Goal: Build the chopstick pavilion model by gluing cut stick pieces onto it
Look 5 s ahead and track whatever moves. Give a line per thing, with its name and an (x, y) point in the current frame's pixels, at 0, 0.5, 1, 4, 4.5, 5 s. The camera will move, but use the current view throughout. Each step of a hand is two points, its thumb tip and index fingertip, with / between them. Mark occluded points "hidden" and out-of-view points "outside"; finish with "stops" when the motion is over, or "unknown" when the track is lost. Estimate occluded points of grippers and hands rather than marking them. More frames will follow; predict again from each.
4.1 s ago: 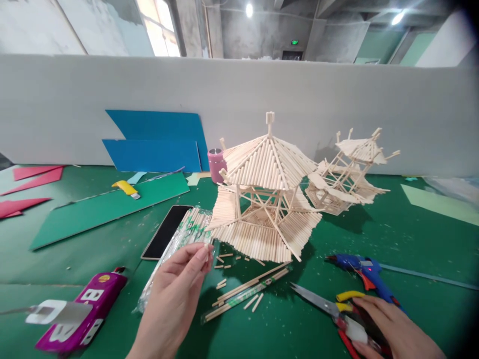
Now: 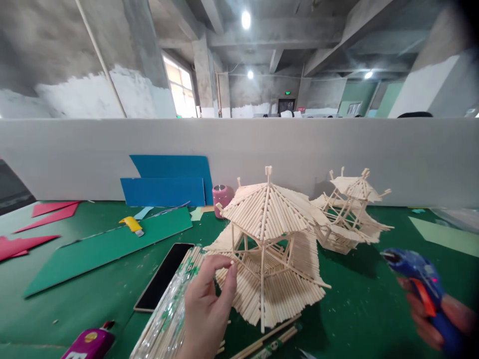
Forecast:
short cut chopstick piece: (233, 263) (248, 264) (252, 264) (259, 233) stops
left hand: (234, 270)/(235, 268) (250, 272)/(252, 273) (254, 269)/(255, 270) (257, 238)/(263, 233) stops

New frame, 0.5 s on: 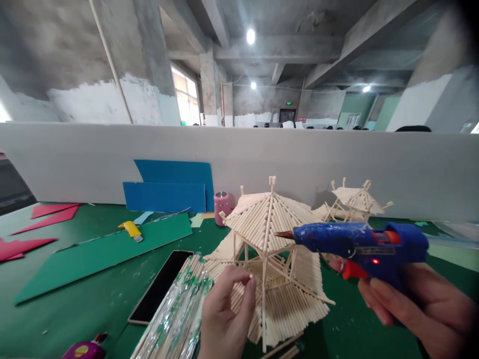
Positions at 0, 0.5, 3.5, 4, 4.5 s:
short cut chopstick piece: (251, 276) (255, 276) (264, 244) stops
left hand: (253, 284)/(255, 286) (257, 282)/(258, 283) (261, 249)/(268, 245) stops

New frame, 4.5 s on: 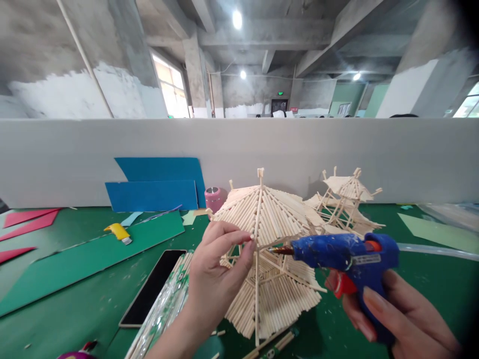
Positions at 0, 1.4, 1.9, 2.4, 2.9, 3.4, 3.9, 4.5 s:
blue hot glue gun: hidden (330, 244) (328, 240) (330, 239) (331, 241) (347, 236) (388, 324) (370, 336)

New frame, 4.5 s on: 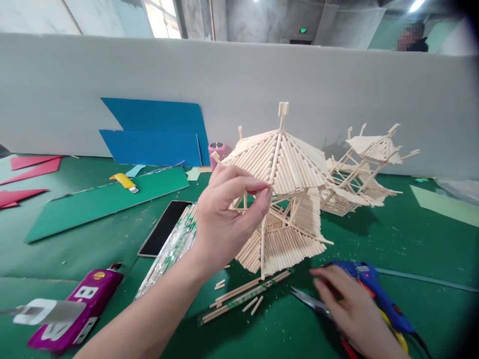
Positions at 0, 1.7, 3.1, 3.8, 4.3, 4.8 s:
right hand: (320, 284)/(312, 275) (256, 300)/(262, 309) (283, 186)/(268, 179) (283, 187)/(269, 174) (284, 190)/(268, 174) (284, 191)/(267, 178)

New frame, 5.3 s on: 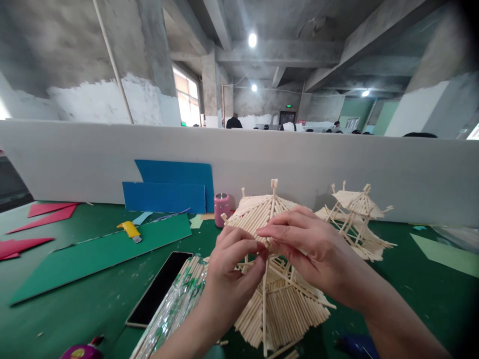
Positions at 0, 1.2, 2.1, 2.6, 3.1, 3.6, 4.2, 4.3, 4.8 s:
left hand: (263, 253)/(266, 256) (263, 252)/(269, 252) (263, 251)/(269, 252) (263, 252)/(269, 252) (263, 252)/(269, 252) (265, 251)/(271, 254) (265, 251)/(271, 255) (264, 253)/(271, 254) (259, 257)/(267, 245)
right hand: (281, 245)/(256, 236) (280, 242)/(263, 235) (279, 247)/(259, 240) (277, 247)/(260, 241) (295, 243)/(279, 229) (308, 249)/(294, 239) stops

